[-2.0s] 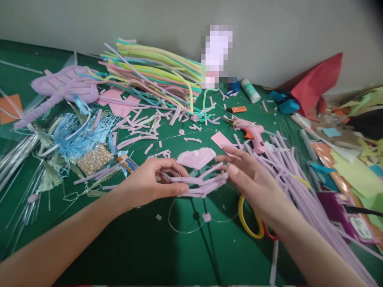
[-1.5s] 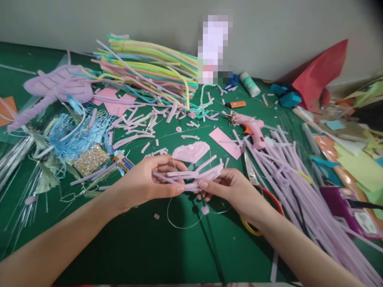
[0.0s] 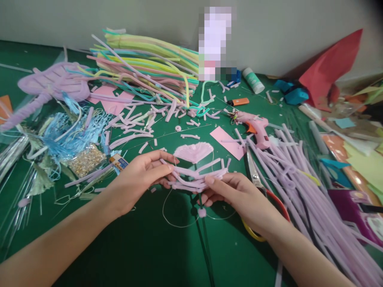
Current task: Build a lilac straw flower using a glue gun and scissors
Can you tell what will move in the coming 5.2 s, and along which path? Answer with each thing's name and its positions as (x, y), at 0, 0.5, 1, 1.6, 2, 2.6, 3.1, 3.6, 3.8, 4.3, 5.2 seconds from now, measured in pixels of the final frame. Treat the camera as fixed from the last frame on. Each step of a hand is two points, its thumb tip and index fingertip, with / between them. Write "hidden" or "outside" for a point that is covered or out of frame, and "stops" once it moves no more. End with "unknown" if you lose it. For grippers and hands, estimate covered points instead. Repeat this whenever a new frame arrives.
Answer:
lilac pipe-cleaner craft on wire frame: (195, 179) (195, 178) (191, 181) (195, 183) (194, 185) (191, 184) (193, 183) (191, 189) (192, 186) (196, 180) (197, 174)
left hand: (177, 163)/(178, 165) (181, 184)/(180, 159) (177, 181)/(179, 166) (171, 173)/(175, 189) (175, 185)/(168, 211) (185, 196)/(171, 200) (182, 188)/(166, 196) (174, 175)/(169, 202) (175, 193)/(172, 200) (176, 176)/(173, 175) (174, 169)/(169, 178)
right hand: (204, 177)/(198, 194) (206, 176)/(201, 191) (205, 179)/(198, 193) (209, 178)/(202, 192) (207, 181)/(201, 198) (199, 186)/(197, 198) (193, 197)/(195, 195) (196, 201)/(194, 199) (198, 199)/(195, 196) (203, 190)/(198, 194) (210, 171)/(199, 186)

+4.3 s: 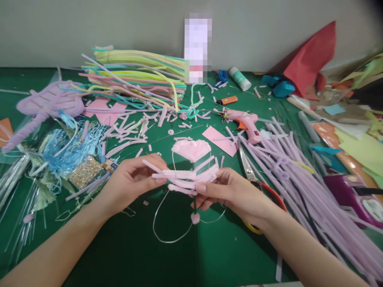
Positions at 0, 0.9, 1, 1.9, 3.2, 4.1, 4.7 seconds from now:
left hand: (168, 178)/(165, 178) (167, 172)/(164, 181) (167, 174)/(162, 179) (166, 170)/(168, 164) (188, 180)/(184, 161) (189, 183)/(190, 161) (192, 169)/(190, 161)
right hand: (194, 189)/(191, 194) (200, 171)/(193, 186) (199, 174)/(192, 185) (190, 188)/(189, 188) (193, 170)/(191, 171) (190, 177)/(195, 178) (213, 158)/(210, 152)

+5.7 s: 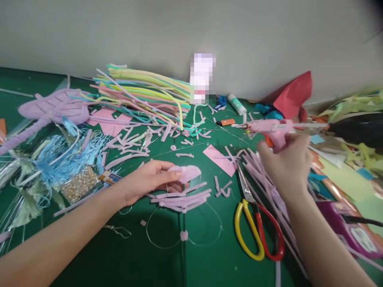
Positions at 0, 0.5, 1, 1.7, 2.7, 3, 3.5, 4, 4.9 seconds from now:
lilac pipe-cleaner craft on wire frame: (183, 199) (181, 199) (175, 195) (181, 197) stops
pink glue gun: (272, 129) (261, 154) (244, 157) (243, 159) (250, 156) (253, 156) (252, 157) (253, 156) (247, 158)
short bent lilac pipe-cleaner piece: hidden (230, 151) (210, 162) (209, 167) (218, 175) (219, 173) (217, 171) (210, 169) (213, 169)
left hand: (187, 176)/(188, 179) (185, 170)/(184, 179) (181, 161)/(177, 163) (204, 173)/(198, 177) (204, 177)/(199, 184) (205, 176)/(202, 182) (203, 175)/(199, 182) (197, 172)/(193, 177) (199, 168)/(201, 174)
right hand: (259, 144)/(276, 139) (246, 163)/(264, 168) (237, 166)/(256, 174) (235, 170)/(256, 178) (242, 166)/(260, 173) (244, 166)/(262, 174) (242, 166)/(262, 175) (244, 166)/(263, 174) (239, 167)/(254, 174)

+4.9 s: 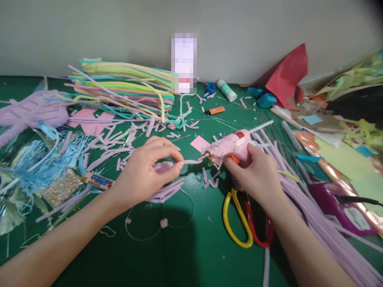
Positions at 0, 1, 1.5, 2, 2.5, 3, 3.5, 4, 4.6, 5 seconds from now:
lilac pipe-cleaner craft on wire frame: (165, 192) (165, 192) (161, 194) (159, 202) stops
pink glue gun: (232, 147) (247, 141) (217, 154) (213, 157) (213, 159) stops
short bent lilac pipe-cleaner piece: (193, 162) (191, 142) hidden hidden hidden hidden hidden hidden hidden hidden
left hand: (179, 163)/(180, 168) (187, 137)/(188, 139) (167, 175)/(156, 168) (164, 177)/(164, 173) stops
right hand: (225, 157)/(240, 163) (238, 153)/(257, 159) (218, 165)/(234, 167) (212, 167)/(227, 172) (214, 168)/(230, 176) (214, 168)/(229, 176) (213, 168)/(229, 175) (214, 168)/(231, 177) stops

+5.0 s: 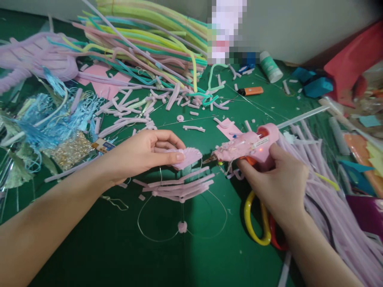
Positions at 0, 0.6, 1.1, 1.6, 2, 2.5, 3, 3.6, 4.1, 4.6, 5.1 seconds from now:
lilac pipe-cleaner craft on wire frame: (181, 186) (186, 188) (187, 187) (188, 187) (188, 188) (188, 189) (186, 191) (185, 190) stops
pink glue gun: (248, 146) (255, 126) (257, 129) stops
left hand: (189, 156)/(184, 154) (187, 184)/(188, 153) (197, 182)/(192, 153) (192, 177)/(192, 153) (188, 173)/(192, 154) (187, 171)/(192, 156) (199, 167)/(190, 157) (207, 169)/(191, 174) (209, 169)/(194, 175) (210, 165)/(197, 175) (203, 165)/(192, 172)
right hand: (242, 160)/(268, 171) (238, 148)/(244, 141) (211, 167)/(213, 174) (213, 163)/(214, 173) (214, 160)/(215, 172) (214, 157)/(216, 170) (213, 153)/(216, 168) (217, 149)/(217, 164) (212, 156)/(213, 166) (217, 161)/(213, 165) (219, 157)/(212, 163)

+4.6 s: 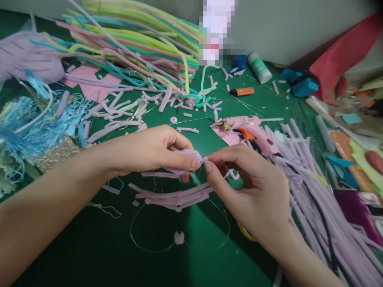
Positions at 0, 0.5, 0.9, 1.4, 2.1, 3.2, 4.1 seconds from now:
lilac pipe-cleaner craft on wire frame: (178, 193) (179, 192) (179, 193) (177, 195) (177, 195) (179, 194) (200, 142)
left hand: (203, 168)/(191, 178) (197, 168)/(185, 175) (196, 169)/(185, 173) (196, 171)/(183, 177) (197, 171)/(182, 177) (199, 162)/(182, 172) (148, 114)/(163, 134)
right hand: (210, 163)/(206, 168) (212, 159)/(205, 165) (204, 162)/(202, 175) (199, 163)/(200, 176) (202, 159)/(200, 171) (201, 163)/(204, 172) (231, 122)/(228, 134)

